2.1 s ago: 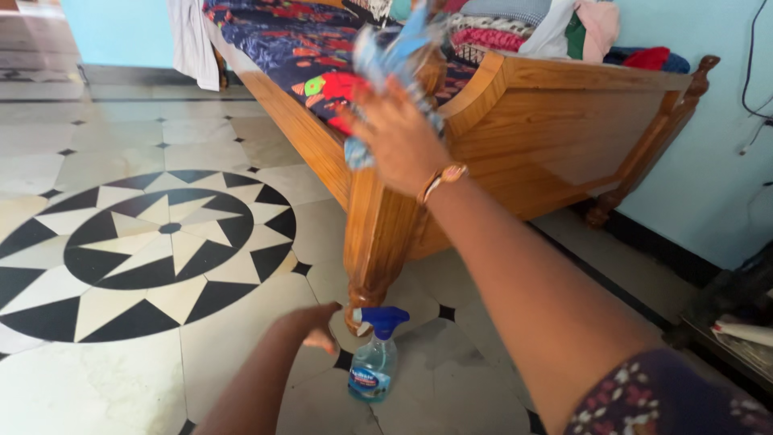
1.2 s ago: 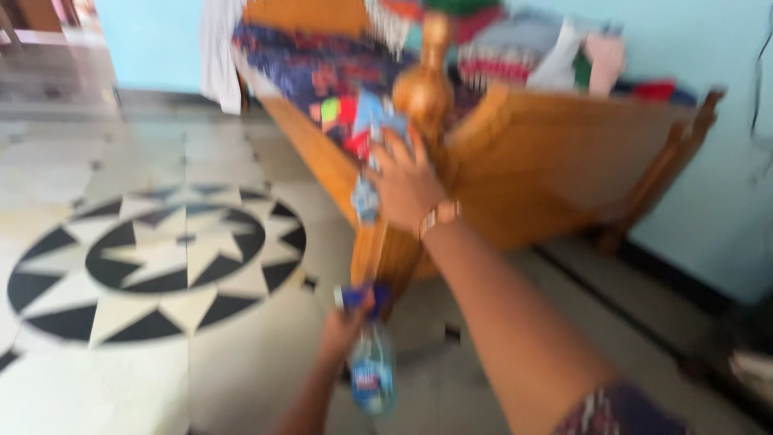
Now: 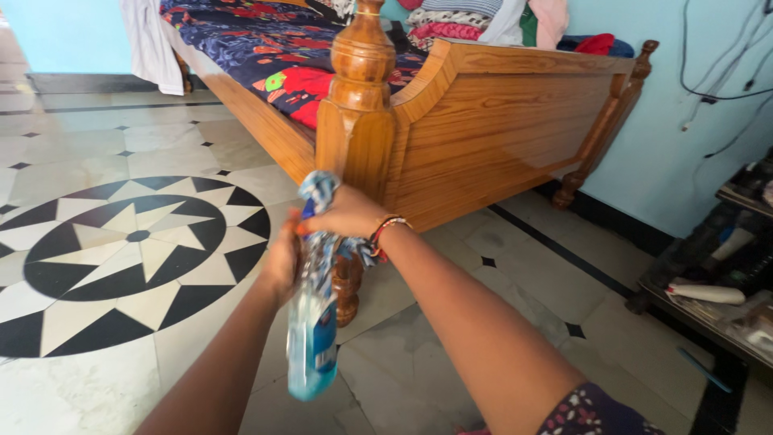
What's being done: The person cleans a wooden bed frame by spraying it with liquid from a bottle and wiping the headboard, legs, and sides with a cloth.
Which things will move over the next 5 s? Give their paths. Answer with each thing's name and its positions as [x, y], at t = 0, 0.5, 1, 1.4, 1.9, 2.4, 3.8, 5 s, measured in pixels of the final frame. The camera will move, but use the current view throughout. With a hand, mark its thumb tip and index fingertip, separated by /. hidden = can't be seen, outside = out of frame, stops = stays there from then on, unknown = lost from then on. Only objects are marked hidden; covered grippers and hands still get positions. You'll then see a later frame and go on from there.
clear spray bottle with blue trigger head: [312, 317] [256, 276] [259, 252] [243, 240] [250, 244] [270, 223] [257, 243] [311, 202]
blue and grey checked cloth: [326, 224] [353, 98] [350, 224] [312, 192] [327, 234] [334, 210] [335, 153] [345, 83]
left hand: [293, 211]/[331, 220] [281, 206]/[279, 209] [292, 186]/[287, 188] [281, 185]/[277, 183] [291, 185]/[285, 182] [312, 169]/[307, 169] [292, 179]/[291, 181] [325, 130]/[318, 133]
right hand: [300, 230]/[307, 219] [368, 108]/[361, 67] [328, 260]/[329, 254] [283, 223]/[282, 218] [320, 265]/[317, 254] [326, 246]/[324, 235] [325, 195]/[319, 186] [332, 135]/[321, 93]

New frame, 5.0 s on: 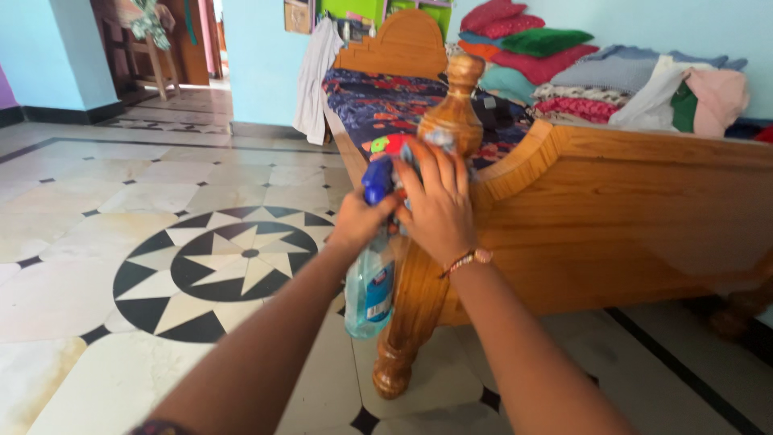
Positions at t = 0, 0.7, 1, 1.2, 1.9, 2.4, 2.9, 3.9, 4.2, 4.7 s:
clear spray bottle with blue trigger head: [371, 266] [370, 218] [356, 216] [361, 212] [377, 219] [329, 253] [345, 252] [286, 263] [299, 284] [306, 306]
blue and grey checked cloth: [423, 157] [427, 140] [427, 156] [425, 160] [436, 152] [397, 181] [408, 173] [356, 270] [353, 236] [360, 294]
left hand: [399, 197]/[394, 198] [419, 150]/[403, 143] [415, 168]/[416, 153] [417, 166]/[412, 164] [428, 155]/[421, 154] [385, 183]/[387, 172] [400, 170]/[392, 157] [327, 243]/[337, 239] [336, 260]/[338, 251] [336, 297]/[339, 277]
right hand: [402, 205]/[396, 165] [444, 54]/[445, 52] [467, 59]/[466, 60] [481, 61]/[475, 64] [473, 55]/[480, 57] [444, 74]/[453, 92] [421, 116]/[437, 60] [342, 295]/[350, 284] [347, 254]/[346, 240] [342, 312]/[349, 301]

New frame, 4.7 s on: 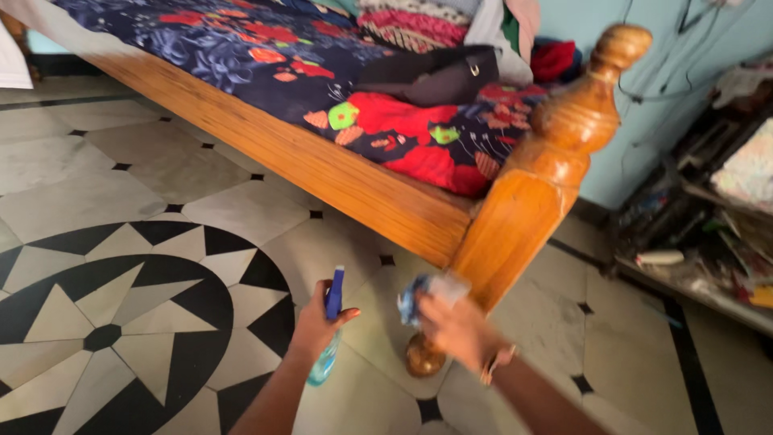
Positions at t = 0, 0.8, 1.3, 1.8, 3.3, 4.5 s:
blue and grey checked cloth: [429, 296] [460, 284] [444, 325] [440, 345] [409, 379] [411, 368]
left hand: [359, 313]/[332, 289] [419, 319]/[422, 258] [416, 325]/[413, 321] [420, 356]/[417, 337] [392, 349]/[395, 335] [404, 336]/[400, 331]
right hand: [422, 325]/[418, 310] [455, 302]/[445, 283] [437, 354]/[427, 323] [446, 361]/[486, 351] [441, 351]/[424, 339] [443, 336]/[428, 329]

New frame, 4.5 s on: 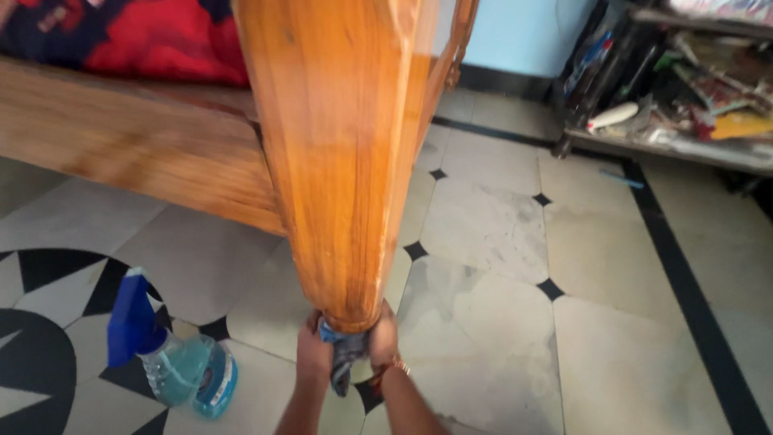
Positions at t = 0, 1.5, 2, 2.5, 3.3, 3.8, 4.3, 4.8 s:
blue and grey checked cloth: [347, 350] [358, 290] [265, 114] [89, 67] [200, 146] [51, 38] [158, 120] [149, 135]
left hand: [328, 316]/[327, 309] [303, 288]/[289, 270] [281, 265]/[202, 213] [113, 178]/outside [202, 240]/[167, 150] [30, 98]/[7, 29] [134, 196]/[85, 88] [92, 159]/[88, 82]
right hand: [381, 300]/[364, 295] [352, 289]/[409, 241] [233, 197]/[194, 99] [122, 176]/[46, 90] [249, 245]/[199, 162] [68, 145]/[49, 66] [194, 230]/[155, 143] [174, 227]/[136, 120]

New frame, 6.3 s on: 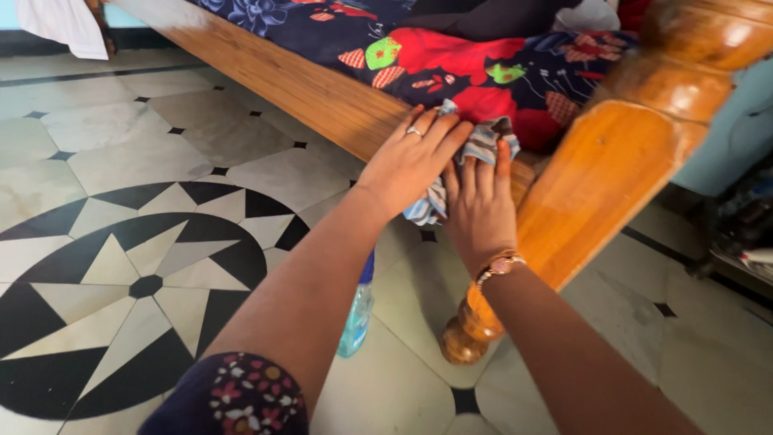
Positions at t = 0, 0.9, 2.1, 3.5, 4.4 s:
blue and grey checked cloth: [459, 157] [455, 167] [372, 168] [380, 190] [364, 169]
left hand: [441, 158]/[463, 123] [435, 182]/[448, 132] [204, 222]/[225, 182] [386, 148]/[403, 100] [353, 189]/[332, 177]
right hand: [442, 209]/[453, 154] [444, 222]/[445, 166] [378, 162]/[380, 93] [408, 153]/[409, 114] [398, 138]/[409, 111]

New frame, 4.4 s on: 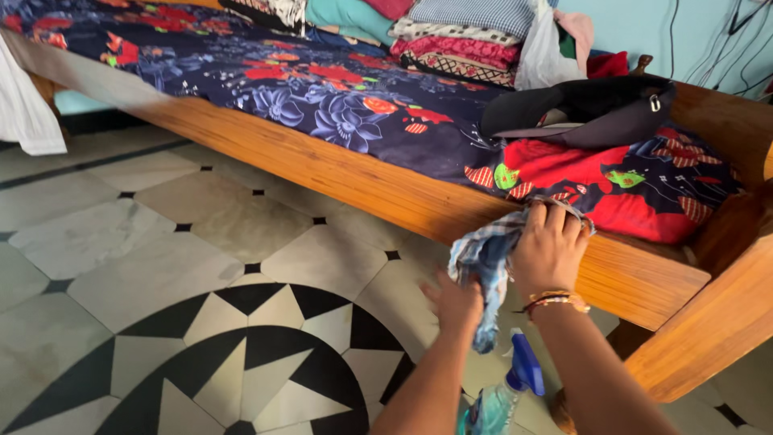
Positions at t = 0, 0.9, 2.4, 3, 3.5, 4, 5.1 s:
clear spray bottle with blue trigger head: [498, 401] [498, 401] [498, 401] [498, 401] [498, 401] [498, 401] [432, 347]
blue and grey checked cloth: [493, 256] [465, 196] [532, 231] [402, 184] [472, 218] [545, 233] [550, 247]
left hand: [467, 272]/[427, 257] [432, 223]/[443, 187] [559, 262]/[593, 230] [389, 213]/[401, 177] [440, 262]/[461, 225] [551, 336]/[509, 279] [458, 303]/[449, 283]
right hand: [535, 226]/[540, 198] [449, 243]/[438, 220] [555, 285]/[537, 234] [396, 228]/[394, 202] [490, 262]/[465, 229] [556, 265]/[531, 238] [551, 277]/[574, 230]

